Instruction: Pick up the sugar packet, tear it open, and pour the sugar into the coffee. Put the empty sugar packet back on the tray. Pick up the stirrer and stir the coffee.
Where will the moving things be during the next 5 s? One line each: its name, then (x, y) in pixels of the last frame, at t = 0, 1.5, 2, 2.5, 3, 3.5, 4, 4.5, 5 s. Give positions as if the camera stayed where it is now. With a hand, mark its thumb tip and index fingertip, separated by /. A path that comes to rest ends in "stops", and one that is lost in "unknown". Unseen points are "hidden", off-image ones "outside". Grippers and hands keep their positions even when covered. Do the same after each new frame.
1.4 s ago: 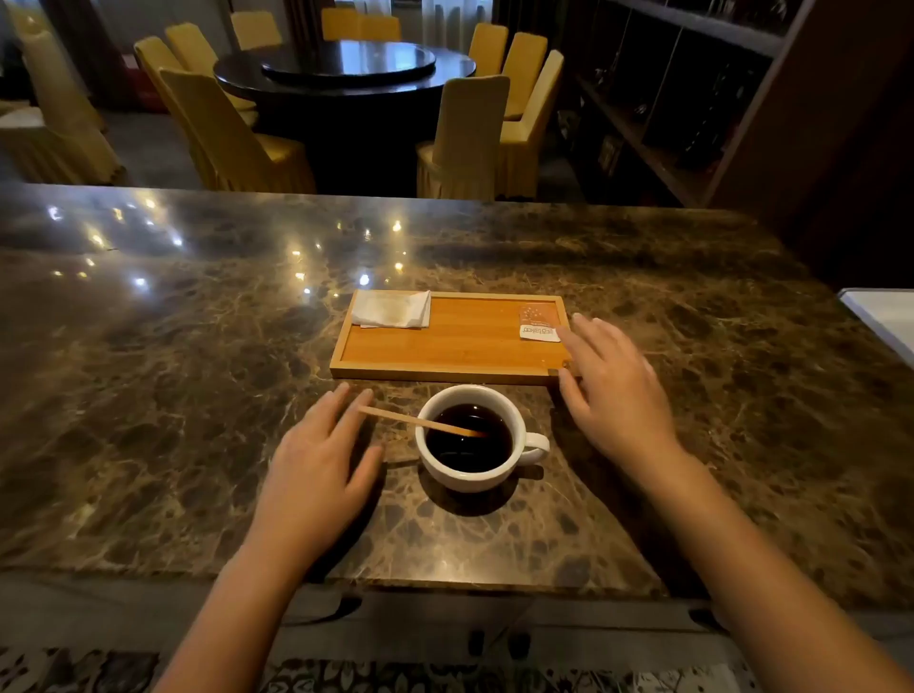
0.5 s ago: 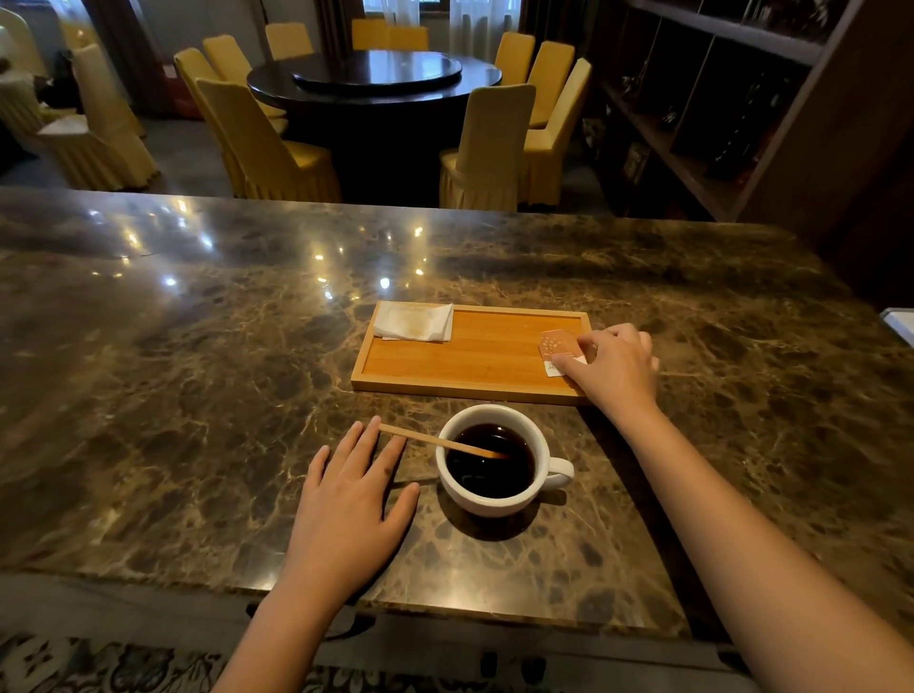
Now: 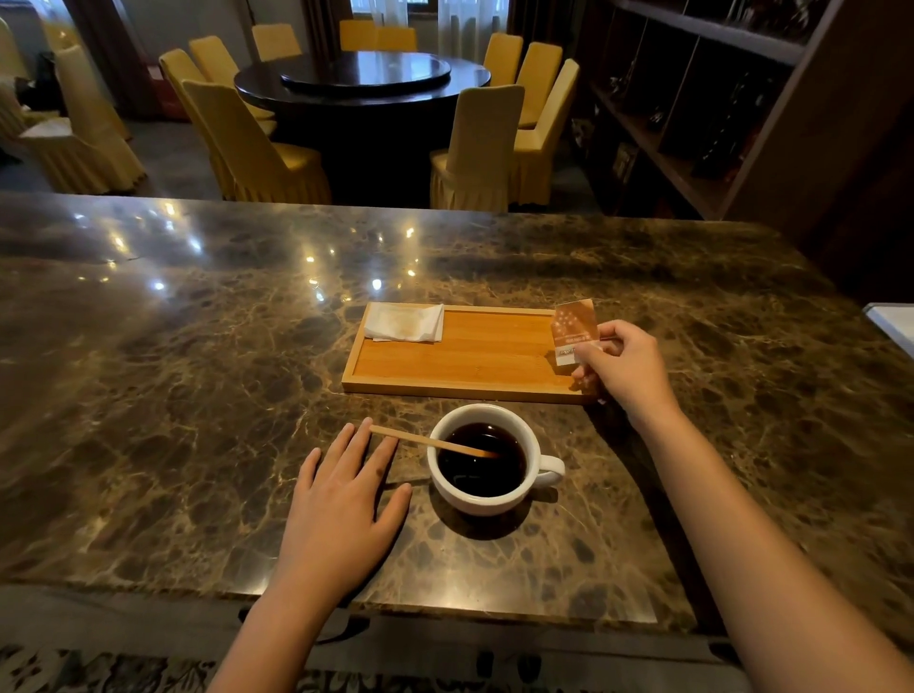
brown and white sugar packet: (574, 330) (501, 409) (541, 371) (564, 363) (563, 331) (551, 340) stops
wooden stirrer: (433, 442) (433, 442) (433, 442) (433, 442) (433, 442) (433, 442) (433, 442) (433, 442) (449, 383)
right hand: (579, 341)/(579, 338) (524, 389)/(521, 388) (554, 374)/(562, 332) (581, 359)/(583, 359) (575, 336)/(575, 339) (554, 347)/(548, 335) (544, 341)/(537, 326) (389, 444)/(379, 409) (449, 401)/(440, 393)

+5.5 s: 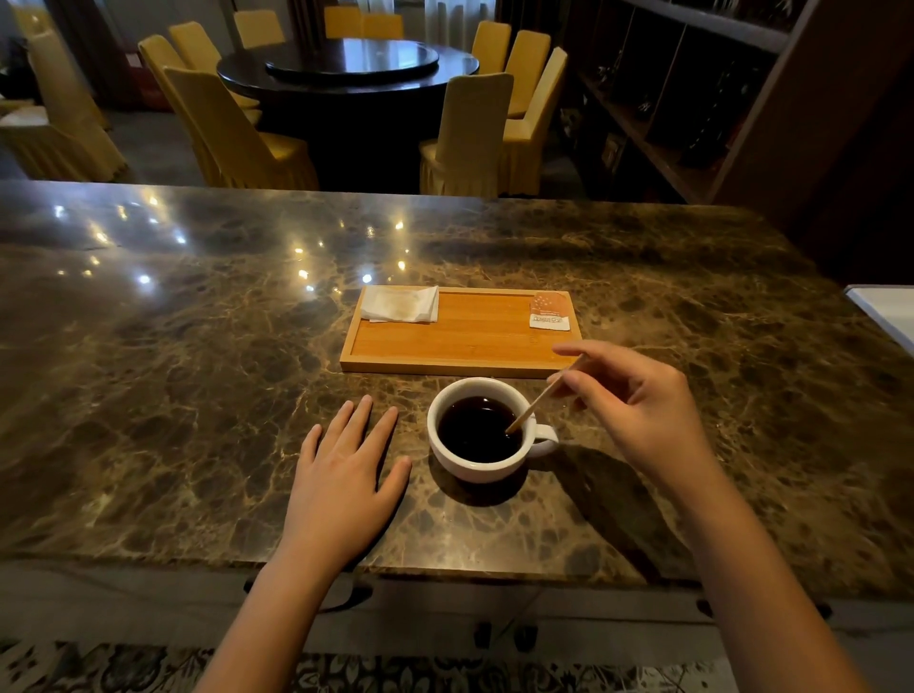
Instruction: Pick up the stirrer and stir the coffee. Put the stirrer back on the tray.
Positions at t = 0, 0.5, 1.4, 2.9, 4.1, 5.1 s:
wooden stirrer: (543, 396) (512, 400) (521, 412) (530, 404) (579, 354) (403, 339)
right hand: (565, 378)/(550, 348) (540, 396)/(527, 387) (547, 420)/(530, 408) (554, 403)/(541, 396) (628, 327)/(618, 304) (408, 315)/(404, 315)

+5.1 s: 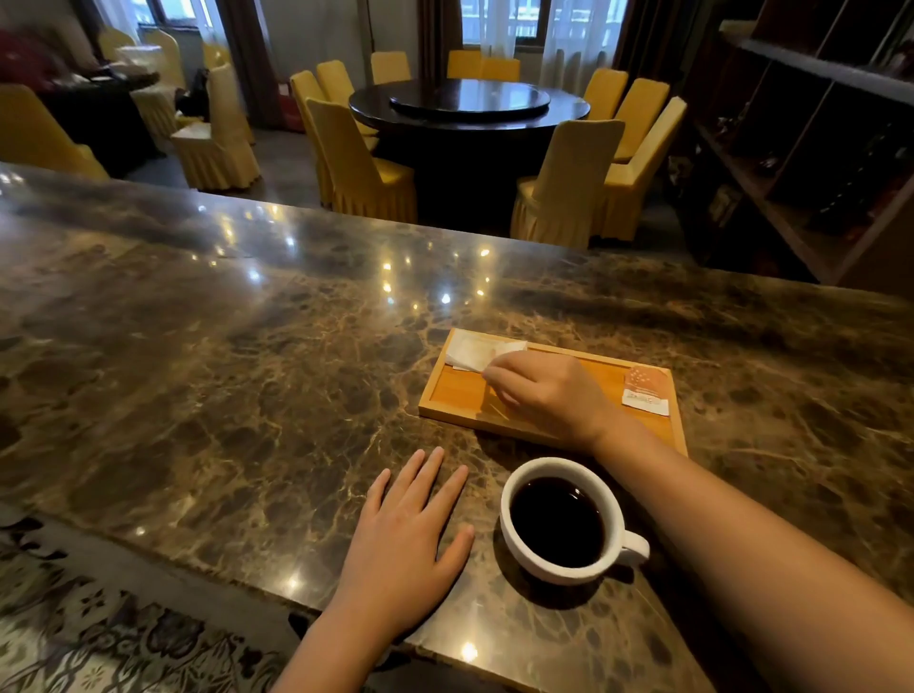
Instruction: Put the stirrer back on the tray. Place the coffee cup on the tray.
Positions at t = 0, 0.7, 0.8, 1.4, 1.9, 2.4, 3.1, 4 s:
white coffee cup: (561, 520) (561, 520) (561, 520) (561, 520) (557, 523) (585, 427) (578, 363) (579, 368)
right hand: (496, 374)/(491, 373) (501, 424)/(498, 402) (539, 409)/(532, 388) (636, 532)/(613, 543) (618, 539)/(608, 570) (652, 427)/(640, 453) (630, 361)/(620, 381) (630, 364)/(630, 370)

